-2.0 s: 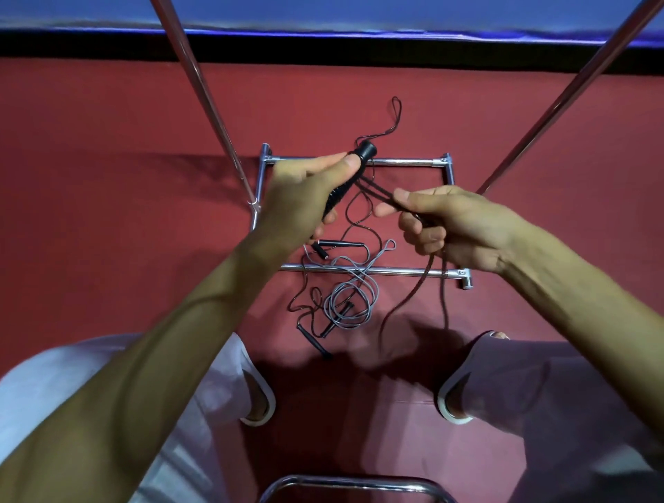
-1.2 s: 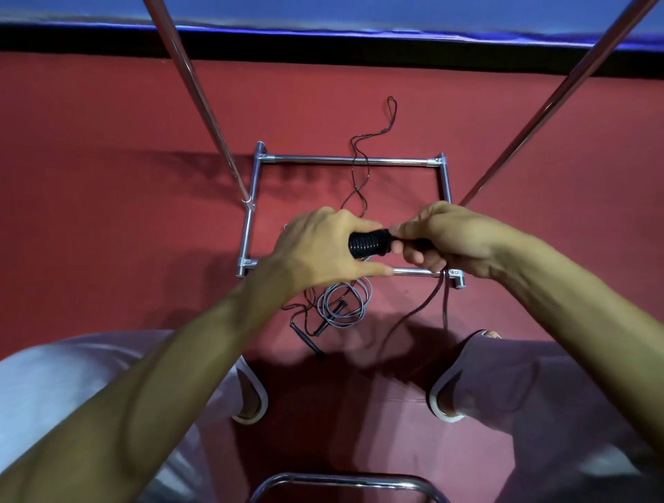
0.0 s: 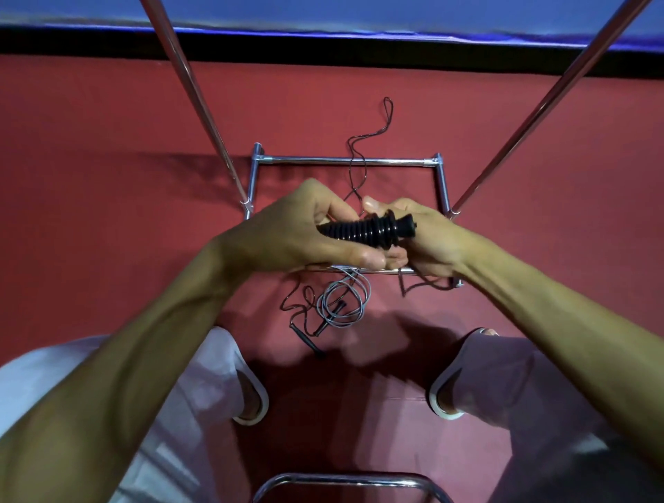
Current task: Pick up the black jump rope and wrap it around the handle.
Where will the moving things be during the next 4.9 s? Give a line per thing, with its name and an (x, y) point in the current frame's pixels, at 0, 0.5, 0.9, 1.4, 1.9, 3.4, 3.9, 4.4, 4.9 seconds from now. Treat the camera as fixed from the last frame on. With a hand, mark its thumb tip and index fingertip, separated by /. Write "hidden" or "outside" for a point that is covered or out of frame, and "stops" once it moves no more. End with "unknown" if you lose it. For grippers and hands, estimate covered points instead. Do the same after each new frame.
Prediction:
black jump rope: (358, 230) (360, 239) (353, 204) (324, 164) (335, 165) (360, 301) (363, 229) (357, 211) (332, 191)
left hand: (370, 267)/(350, 269) (380, 249)/(396, 189) (380, 212)/(388, 181) (348, 165)/(336, 145) (347, 165)/(348, 161) (380, 295)/(337, 306) (381, 248)/(342, 270) (383, 220)/(382, 188) (341, 162)/(337, 196)
right hand: (358, 207)/(398, 247) (377, 259)/(376, 251) (380, 207)/(377, 214) (375, 197)/(380, 208) (376, 201)/(387, 212) (383, 272)/(378, 273) (365, 242)/(384, 247) (365, 234)/(380, 232) (377, 214)/(381, 210)

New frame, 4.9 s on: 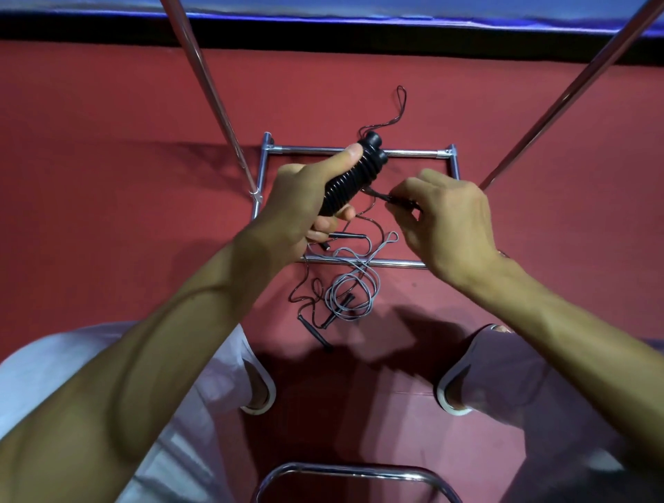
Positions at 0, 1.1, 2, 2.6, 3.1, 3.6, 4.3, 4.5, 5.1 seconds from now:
black jump rope: (348, 181) (372, 215) (357, 276) (367, 238) (375, 209) (358, 169) (359, 197) (361, 195) (361, 182)
left hand: (359, 150)/(353, 187) (380, 204)/(371, 210) (389, 270)/(341, 286) unknown
right hand: (394, 206)/(398, 202) (385, 225)/(392, 251) (383, 247)/(376, 239) unknown

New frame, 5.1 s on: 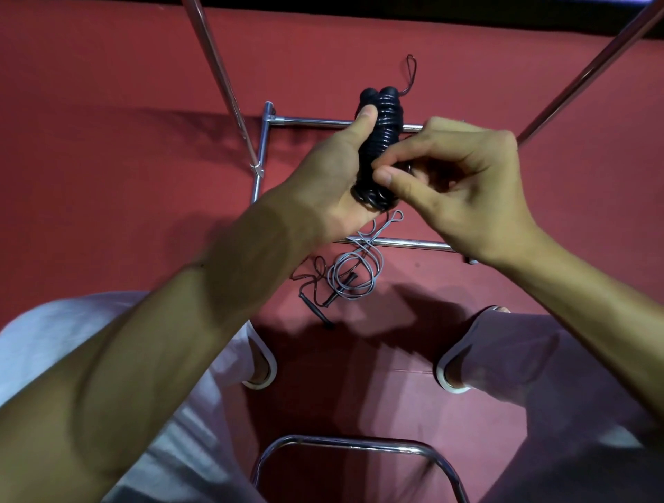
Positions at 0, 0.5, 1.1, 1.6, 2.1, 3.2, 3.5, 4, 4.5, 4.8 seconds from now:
black jump rope: (379, 147) (376, 156) (362, 177) (359, 176) (352, 182) (353, 203) (349, 203) (351, 194) (349, 196) (343, 193)
left hand: (375, 112)/(409, 137) (374, 120)/(403, 149) (361, 153)/(386, 174) (355, 149)/(380, 172) (351, 162)/(373, 175) (365, 190)/(382, 200) (357, 186)/(366, 182) (346, 182)/(361, 183) (336, 188)/(349, 177) (338, 179)/(353, 174)
right hand: (381, 170)/(381, 165) (375, 174)/(378, 176) (364, 211)/(354, 189) (368, 217)/(355, 195) (363, 219)/(354, 196) (377, 220)/(365, 219) (369, 210)/(351, 188) (368, 207)/(371, 203) (374, 208)/(374, 143) (367, 209)/(364, 212)

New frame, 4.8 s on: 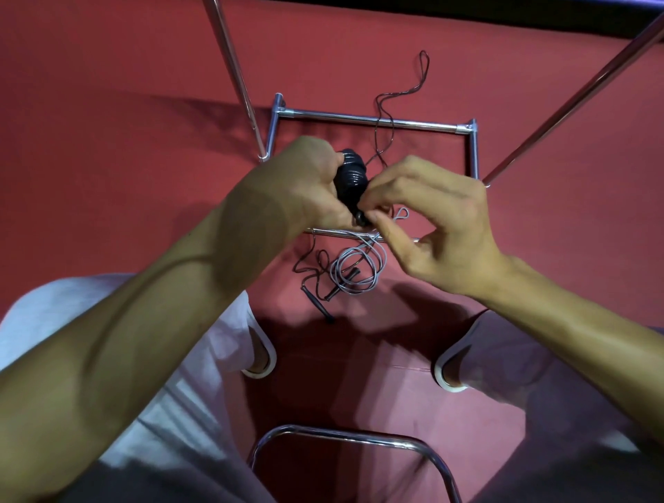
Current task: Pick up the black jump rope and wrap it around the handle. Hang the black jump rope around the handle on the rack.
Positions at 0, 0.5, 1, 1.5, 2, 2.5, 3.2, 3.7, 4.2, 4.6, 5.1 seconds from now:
black jump rope: (351, 185) (354, 176) (378, 173) (408, 144) (367, 222) (368, 227) (371, 185) (386, 172) outside hidden hidden
left hand: (346, 171)/(361, 166) (342, 169)/(358, 173) (369, 164)/(392, 206) (450, 159)/(426, 102) (442, 161)/(419, 200) (443, 184)/(426, 223) (385, 188)/(369, 185) (459, 65)/(439, 88) outside unknown
right hand: (374, 202)/(371, 204) (377, 199)/(359, 191) (416, 143)/(405, 147) (439, 121)/(440, 122) (446, 151)/(469, 186) (430, 166)/(477, 197) (429, 173)/(470, 183) (472, 109)/(457, 51) unknown

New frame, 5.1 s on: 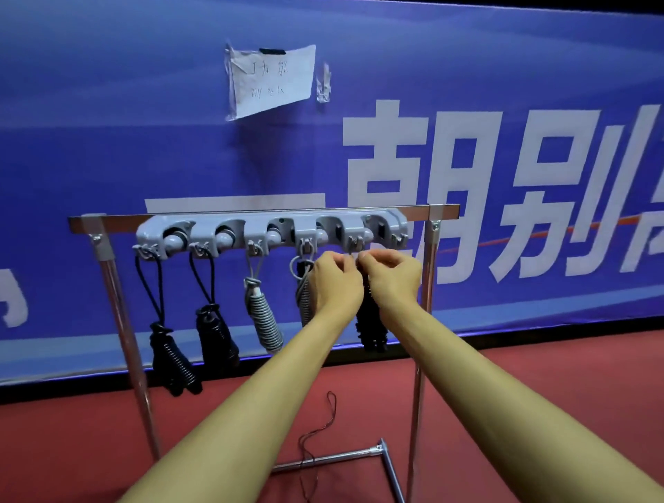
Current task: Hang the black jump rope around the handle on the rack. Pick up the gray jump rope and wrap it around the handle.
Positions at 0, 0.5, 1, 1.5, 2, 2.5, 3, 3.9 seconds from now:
black jump rope: (370, 316) (361, 271) hidden hidden hidden hidden hidden hidden
left hand: (346, 254)/(351, 265) (357, 313)/(342, 294) outside outside outside outside outside outside
right hand: (361, 257)/(360, 257) (362, 304)/(384, 297) outside outside outside outside outside outside

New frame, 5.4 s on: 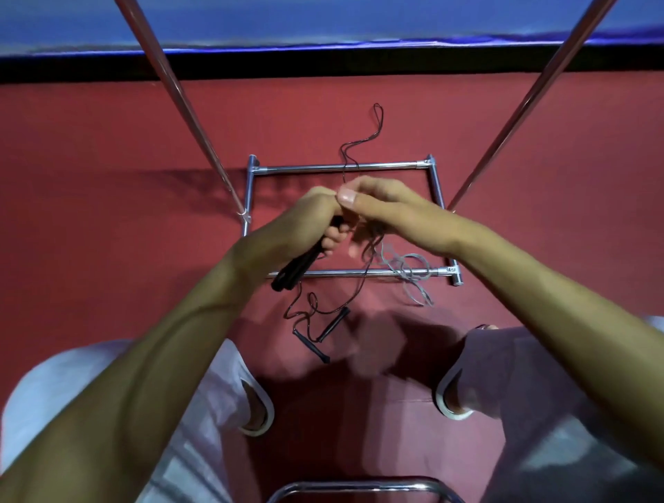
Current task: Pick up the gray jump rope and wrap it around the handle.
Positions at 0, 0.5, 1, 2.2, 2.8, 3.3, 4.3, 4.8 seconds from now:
gray jump rope with black handles: (311, 254) (340, 208) (357, 248) (361, 245) (385, 225) (393, 227) (341, 175) (320, 168)
left hand: (352, 218)/(346, 228) (342, 213)/(322, 222) (361, 216)/(334, 231) (346, 207)/(324, 232) (351, 183)/(342, 219) (363, 183)/(345, 208) (316, 200)/(304, 206) (302, 204)/(290, 198)
right hand: (337, 205)/(337, 209) (355, 209)/(356, 209) (374, 207)/(383, 204) (366, 237)/(382, 235) (365, 187)/(369, 223) (374, 168)/(395, 211) (350, 197)/(367, 208) (352, 205)/(343, 222)

